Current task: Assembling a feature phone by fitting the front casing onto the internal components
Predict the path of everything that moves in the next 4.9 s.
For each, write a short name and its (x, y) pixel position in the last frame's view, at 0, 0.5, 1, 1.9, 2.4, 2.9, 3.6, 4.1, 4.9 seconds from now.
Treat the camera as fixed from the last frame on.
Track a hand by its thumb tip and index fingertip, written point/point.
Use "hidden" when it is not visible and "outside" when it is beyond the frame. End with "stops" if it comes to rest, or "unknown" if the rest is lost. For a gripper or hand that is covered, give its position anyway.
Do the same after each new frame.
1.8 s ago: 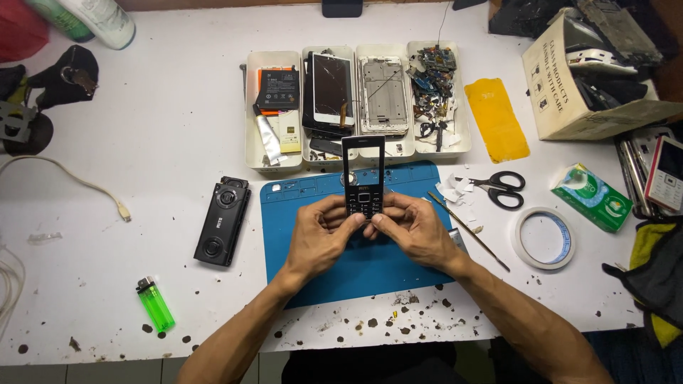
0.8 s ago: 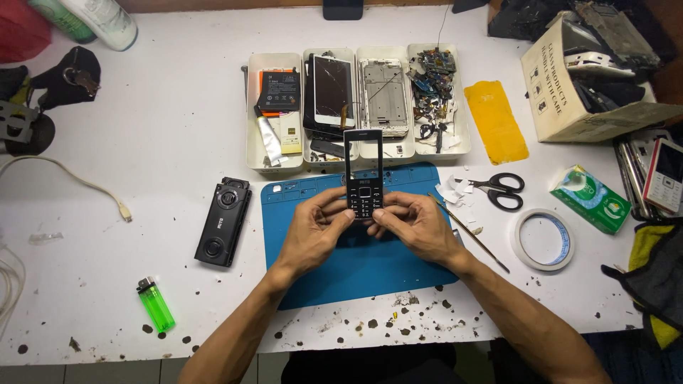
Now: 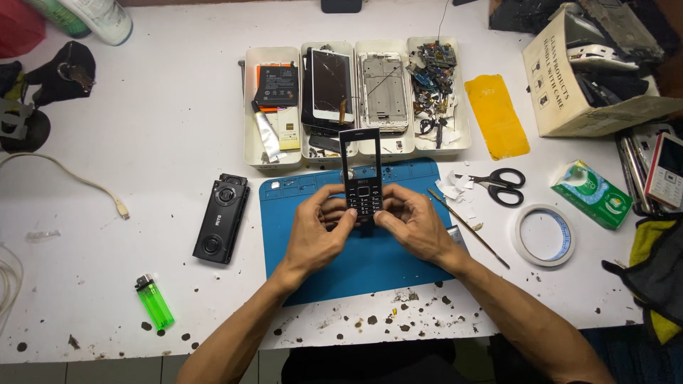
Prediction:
black phone front casing with keypad: (362, 177) (361, 177) (368, 179) (364, 184) (361, 195) (361, 194) (364, 184) (370, 180) (363, 194)
left hand: (351, 212)/(356, 187) (354, 217)/(358, 192) (356, 219)/(361, 195) (352, 211)/(358, 206) (351, 209)/(351, 221) (349, 206)/(348, 215) (363, 220)/(361, 196) (341, 202)/(355, 189) (351, 207)/(358, 201)
right hand: (372, 214)/(370, 205) (375, 215)/(368, 211) (368, 218)/(368, 220) (376, 213)/(369, 234) (384, 205)/(372, 228) (377, 203)/(374, 228) (376, 211)/(372, 213) (383, 206)/(373, 208) (382, 201)/(371, 221)

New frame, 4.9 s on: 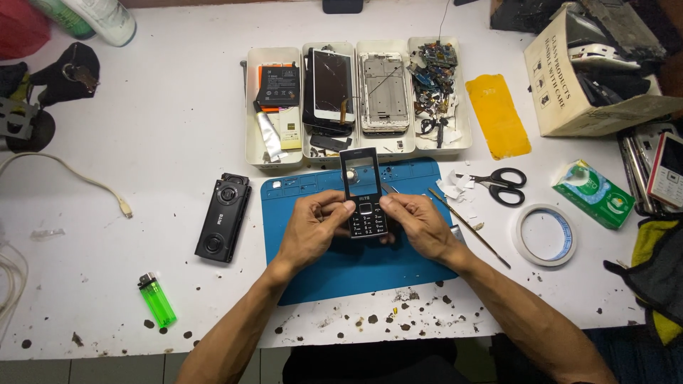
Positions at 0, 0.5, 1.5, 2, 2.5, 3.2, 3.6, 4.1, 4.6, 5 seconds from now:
black phone front casing with keypad: (364, 193) (352, 185) (362, 234) (363, 225) (375, 221) (351, 237) (364, 183) (359, 178) stops
left hand: (352, 206)/(359, 200) (348, 196)/(351, 190) (366, 213)/(375, 205) (362, 209)/(368, 197) (369, 224)/(375, 217) (370, 265)/(340, 213) (361, 215)/(359, 170) (352, 219)/(355, 184) (349, 209)/(349, 189) (354, 210)/(350, 188)
right hand: (383, 199)/(371, 220) (372, 229)/(374, 190) (378, 211)/(375, 208) (385, 204)/(384, 200) (391, 219)/(390, 217) (383, 266)/(391, 244) (366, 221)/(365, 211) (366, 214)/(359, 200) (363, 209)/(359, 198) (358, 213)/(359, 204)

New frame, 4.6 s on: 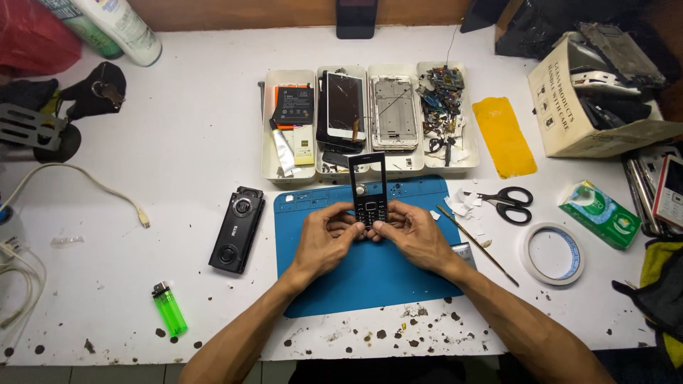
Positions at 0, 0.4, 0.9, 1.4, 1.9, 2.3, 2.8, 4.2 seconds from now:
left hand: (358, 225)/(359, 205) (364, 226)/(360, 204) (359, 226)/(366, 211) (362, 230)/(362, 219) (365, 234)/(361, 221) (356, 231)/(361, 214) stops

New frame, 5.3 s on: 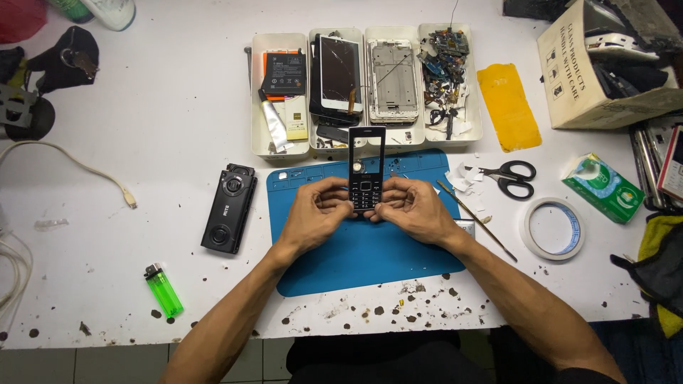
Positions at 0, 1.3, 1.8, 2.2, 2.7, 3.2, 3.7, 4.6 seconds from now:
black phone front casing with keypad: (366, 172) (364, 171) (363, 171) (363, 171) (366, 186) (367, 182) (374, 180) (367, 214)
left hand: (351, 206)/(360, 188) (346, 197)/(358, 187) (347, 196)/(358, 187) (348, 197)/(357, 188) (358, 204)/(363, 196) (351, 189)/(363, 182) (359, 203)/(364, 194) (240, 237)/(209, 192)
right hand: (378, 210)/(369, 194) (390, 197)/(369, 193) (389, 194)/(369, 192) (380, 192)/(370, 195) (378, 201)/(375, 202) (383, 190)/(372, 184) (392, 189)/(381, 183) (382, 226)/(376, 183)

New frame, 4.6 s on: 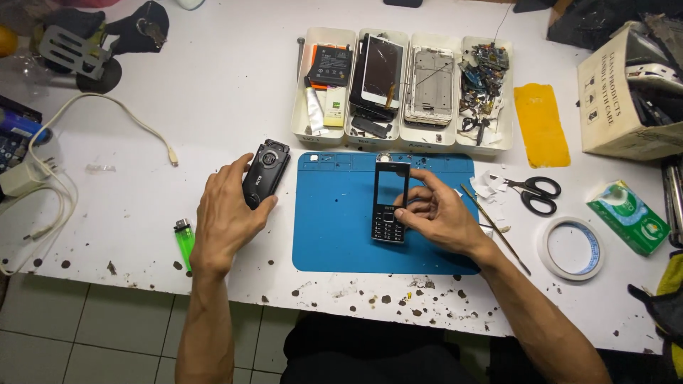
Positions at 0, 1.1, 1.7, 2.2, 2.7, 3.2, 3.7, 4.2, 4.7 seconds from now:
black phone back cover: (264, 174) (231, 157) stops
phone circuit board with screen: hidden (265, 173) (265, 170) (252, 163) (260, 171) (263, 170) (265, 170) (303, 171) (366, 166)
black phone middle frame: hidden (271, 172) (271, 172) (271, 172) (271, 172) (271, 172) (271, 169) (320, 168) (398, 155)
left hand: (270, 201)/(250, 155) (240, 178)/(232, 157) (268, 188)/(253, 152) (256, 175)/(237, 143) (266, 186)/(247, 147) (273, 193)/(252, 147) (273, 194)/(258, 161) (292, 169)/(311, 154) (362, 172)/(370, 150)
right hand: (402, 215)/(402, 175) (399, 217)/(409, 186) (400, 218)/(409, 187) (398, 218)/(408, 187) (399, 218)/(407, 186) (400, 219)/(409, 200) (399, 217)/(409, 201) (405, 204)/(404, 174) (385, 202)/(403, 143)

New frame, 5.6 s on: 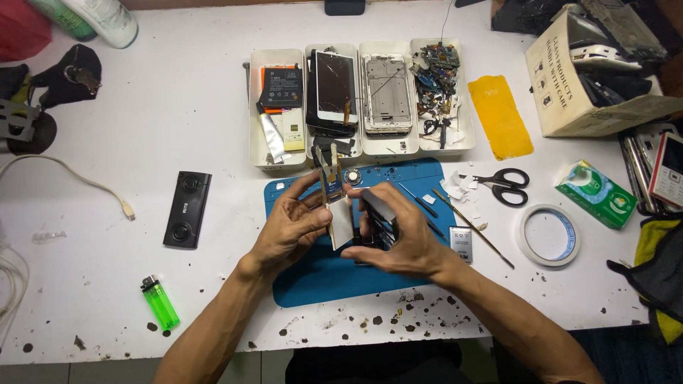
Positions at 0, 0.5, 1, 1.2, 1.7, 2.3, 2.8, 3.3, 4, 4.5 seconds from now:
phone circuit board with screen: (334, 197) (351, 211) (359, 221) (357, 224) (353, 221) (330, 213) (293, 190) (289, 196) (304, 222) (306, 233)
black phone middle frame: (379, 217) (410, 207) (406, 196) (406, 193) (408, 189) (404, 200) (334, 238) (309, 245) (310, 252) (310, 252)
left hand: (333, 213)/(331, 169) (338, 232)/(348, 187) (352, 245)/(368, 209) (357, 239)/(370, 212) (348, 219)/(362, 207) (335, 209)/(338, 199) (286, 183)/(287, 175) (287, 185)/(286, 175) (302, 220)/(293, 175) (306, 232)/(298, 194)
right hand: (344, 250)/(350, 194) (379, 200)/(378, 192) (375, 196)/(382, 183) (375, 193)/(385, 176) (374, 202)/(377, 180) (400, 195)/(381, 183) (338, 237)/(335, 192) (309, 234)/(312, 195) (373, 273)/(372, 201) (374, 271)/(365, 190)

